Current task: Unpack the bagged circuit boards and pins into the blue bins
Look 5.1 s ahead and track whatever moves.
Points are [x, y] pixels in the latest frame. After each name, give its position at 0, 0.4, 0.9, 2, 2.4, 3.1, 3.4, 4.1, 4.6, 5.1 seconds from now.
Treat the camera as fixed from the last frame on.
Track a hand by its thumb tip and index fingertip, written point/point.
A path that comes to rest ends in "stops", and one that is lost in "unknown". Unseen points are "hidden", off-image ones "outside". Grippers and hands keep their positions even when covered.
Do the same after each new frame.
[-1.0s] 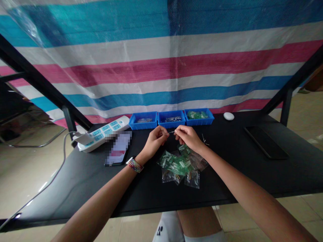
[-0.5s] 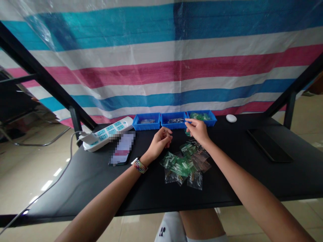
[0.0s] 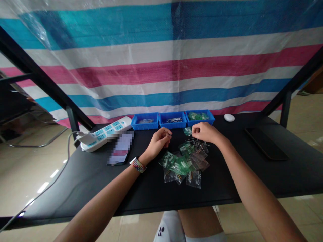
left hand: [172, 138]/[171, 135] [172, 137]/[171, 136] [171, 132]/[172, 138] [173, 135]/[168, 135] [169, 132]/[169, 137] [172, 136]/[169, 138] stops
right hand: [194, 135]/[195, 137] [198, 140]/[197, 140] [181, 138]/[182, 137] [176, 132]/[179, 137] [176, 132]/[179, 132] [177, 132]/[178, 131] [177, 134]/[179, 134] [191, 126]/[190, 127] [192, 134]/[190, 136] [192, 136]/[188, 137]

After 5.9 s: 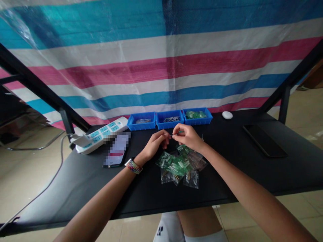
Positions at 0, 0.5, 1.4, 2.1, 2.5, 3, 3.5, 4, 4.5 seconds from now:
thin metal pin: hidden hidden hidden hidden hidden hidden hidden [197, 136] [180, 137]
left hand: [169, 134]/[169, 139] [168, 135]/[166, 138] [165, 132]/[164, 139] [167, 135]/[164, 137] [167, 136]/[165, 131] [166, 136]/[165, 130] [167, 136]/[167, 132] [167, 136]/[167, 132] [170, 135]/[171, 141]
right hand: [172, 137]/[175, 135] [172, 130]/[176, 134] [171, 135]/[173, 134] [174, 129]/[175, 132] [174, 129]/[176, 129] [189, 122]/[188, 123] [202, 137]/[203, 138] [203, 139]/[199, 136] [184, 140]/[182, 140]

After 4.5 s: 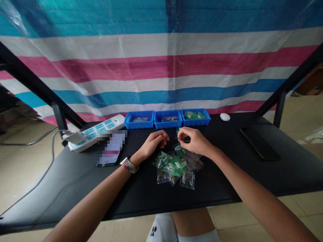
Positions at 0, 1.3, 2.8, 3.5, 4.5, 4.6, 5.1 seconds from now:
thin metal pin: [178, 138] [171, 137] [177, 123] hidden hidden hidden hidden
small green circuit board: [180, 132] [180, 132] [180, 132] [182, 133] [171, 132] [170, 132] [171, 135]
left hand: [168, 135]/[168, 141] [167, 134]/[167, 142] [169, 140]/[161, 140] [169, 141]/[162, 141] [171, 138]/[166, 139] [171, 137]/[166, 138] [167, 132]/[168, 144]
right hand: [181, 141]/[180, 140] [175, 137]/[176, 138] [181, 125]/[183, 126] [181, 138]/[181, 133] [170, 137]/[171, 133] stops

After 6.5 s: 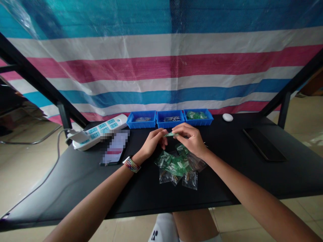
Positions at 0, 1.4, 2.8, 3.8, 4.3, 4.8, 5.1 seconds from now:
small green circuit board: [171, 134] [199, 118] hidden hidden hidden hidden hidden
thin metal pin: hidden hidden [179, 134] [174, 135] stops
left hand: [167, 130]/[168, 137] [166, 133]/[166, 132] [171, 137]/[173, 139] stops
right hand: [174, 136]/[172, 135] [198, 119]/[197, 118] [183, 136]/[184, 135] [177, 134]/[179, 135] [176, 136]/[178, 137] [175, 137]/[177, 135] [177, 133]/[178, 131]

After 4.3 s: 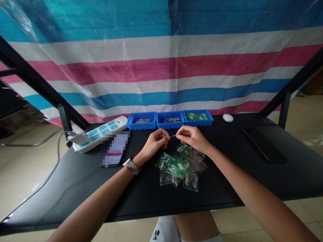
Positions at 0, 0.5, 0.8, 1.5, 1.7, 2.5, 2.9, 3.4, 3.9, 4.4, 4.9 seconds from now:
thin metal pin: [173, 136] [172, 137] [174, 136] [177, 119] hidden hidden hidden hidden hidden hidden hidden
thin metal pin: hidden hidden hidden hidden hidden [185, 136] [173, 138] [174, 138] [174, 137] stops
left hand: [172, 137]/[168, 138] [171, 136]/[167, 142] [172, 137]/[168, 138] [170, 138]/[166, 135] [170, 139]/[167, 135] [170, 139]/[168, 136] [168, 133]/[168, 143] [173, 137]/[168, 143] [173, 138]/[168, 138] [167, 132]/[167, 142] [169, 135]/[166, 140]
right hand: [176, 137]/[178, 138] [175, 138]/[177, 136] [178, 134]/[178, 132] [181, 121]/[182, 122] [185, 125]/[185, 127] [190, 138]/[190, 138] [177, 141]/[179, 138] [176, 141]/[177, 138] [176, 134]/[178, 141] [175, 138]/[179, 138] [175, 139]/[177, 135]

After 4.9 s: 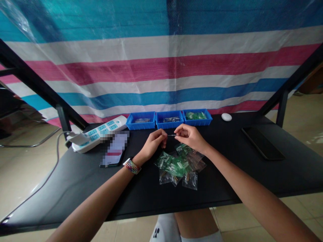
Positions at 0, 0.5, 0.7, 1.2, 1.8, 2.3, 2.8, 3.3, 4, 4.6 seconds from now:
thin metal pin: [171, 135] [172, 136] [173, 136] [177, 121] hidden hidden hidden hidden hidden hidden
thin metal pin: hidden hidden hidden hidden [184, 140] [174, 136] [172, 137] [173, 134] stops
right hand: [175, 138]/[176, 134] [175, 135]/[176, 136] [175, 137]/[178, 136] [184, 122]/[181, 122] [190, 141]/[190, 142] [179, 140]/[180, 140] [175, 139]/[177, 140] [177, 129]/[178, 137] [175, 134]/[177, 135] [177, 131]/[177, 130]

